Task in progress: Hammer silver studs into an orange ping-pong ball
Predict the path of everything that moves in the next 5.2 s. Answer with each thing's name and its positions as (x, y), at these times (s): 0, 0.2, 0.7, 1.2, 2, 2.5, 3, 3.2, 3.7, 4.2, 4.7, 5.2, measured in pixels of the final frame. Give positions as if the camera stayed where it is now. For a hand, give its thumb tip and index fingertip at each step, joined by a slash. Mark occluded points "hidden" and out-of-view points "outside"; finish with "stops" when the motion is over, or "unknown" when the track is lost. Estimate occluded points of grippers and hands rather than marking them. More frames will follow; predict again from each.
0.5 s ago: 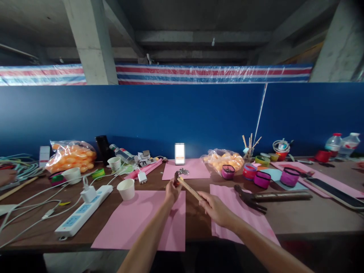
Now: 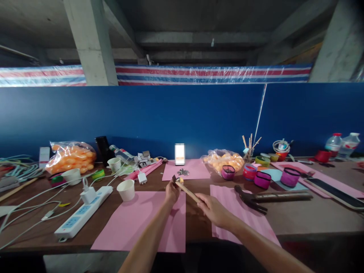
small hammer with light wooden handle: (188, 191) (189, 189) (199, 174) (210, 177) (213, 181) (217, 184) stops
right hand: (200, 201)/(195, 201) (201, 200)/(195, 200) (208, 184)/(204, 179) (217, 183)/(214, 180) (217, 184)/(214, 181) (190, 177)/(191, 175) (188, 178)/(188, 175) unknown

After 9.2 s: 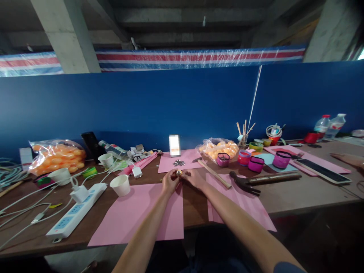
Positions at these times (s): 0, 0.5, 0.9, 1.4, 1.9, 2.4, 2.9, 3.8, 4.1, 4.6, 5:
right hand: (181, 175)/(181, 178) (181, 175)/(181, 176) (181, 175)/(181, 174) (181, 176)/(181, 174) stops

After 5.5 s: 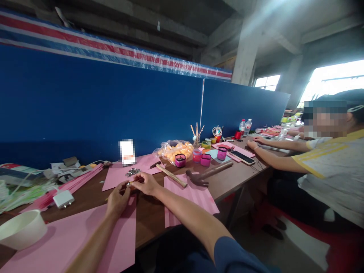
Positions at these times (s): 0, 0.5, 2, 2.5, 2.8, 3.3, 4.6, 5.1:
small hammer with light wooden handle: (169, 174) (169, 174) (149, 173) (143, 184) stops
right hand: (132, 184)/(133, 180) (138, 178)/(139, 172) (151, 180)/(150, 181) (146, 188)/(144, 190) (149, 191)/(147, 194) (154, 192)/(151, 195) stops

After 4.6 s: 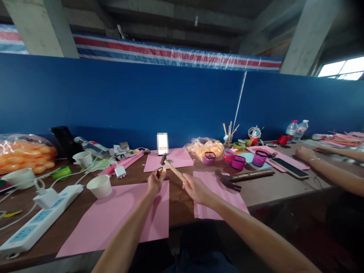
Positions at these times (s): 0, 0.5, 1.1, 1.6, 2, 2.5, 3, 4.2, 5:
small hammer with light wooden handle: (176, 171) (176, 173) (176, 172) (175, 174) (176, 173) (176, 175) (180, 165) (199, 171) (199, 171)
right hand: (186, 183)/(184, 185) (186, 184)/(185, 186) (185, 183)/(183, 186) (186, 184)/(184, 187) (186, 183)/(185, 187) (187, 185)/(185, 188) (189, 175)/(186, 173) (186, 167)/(185, 169) (183, 172)/(183, 175)

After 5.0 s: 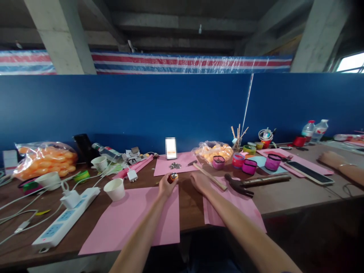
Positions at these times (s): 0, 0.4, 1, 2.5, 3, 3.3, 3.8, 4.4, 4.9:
right hand: (192, 176)/(192, 179) (192, 176)/(192, 179) (192, 176)/(192, 180) (179, 177)/(176, 175) (178, 178)/(175, 172) (177, 180)/(175, 173) (178, 176)/(175, 173) (178, 177)/(176, 173) (177, 179)/(178, 173)

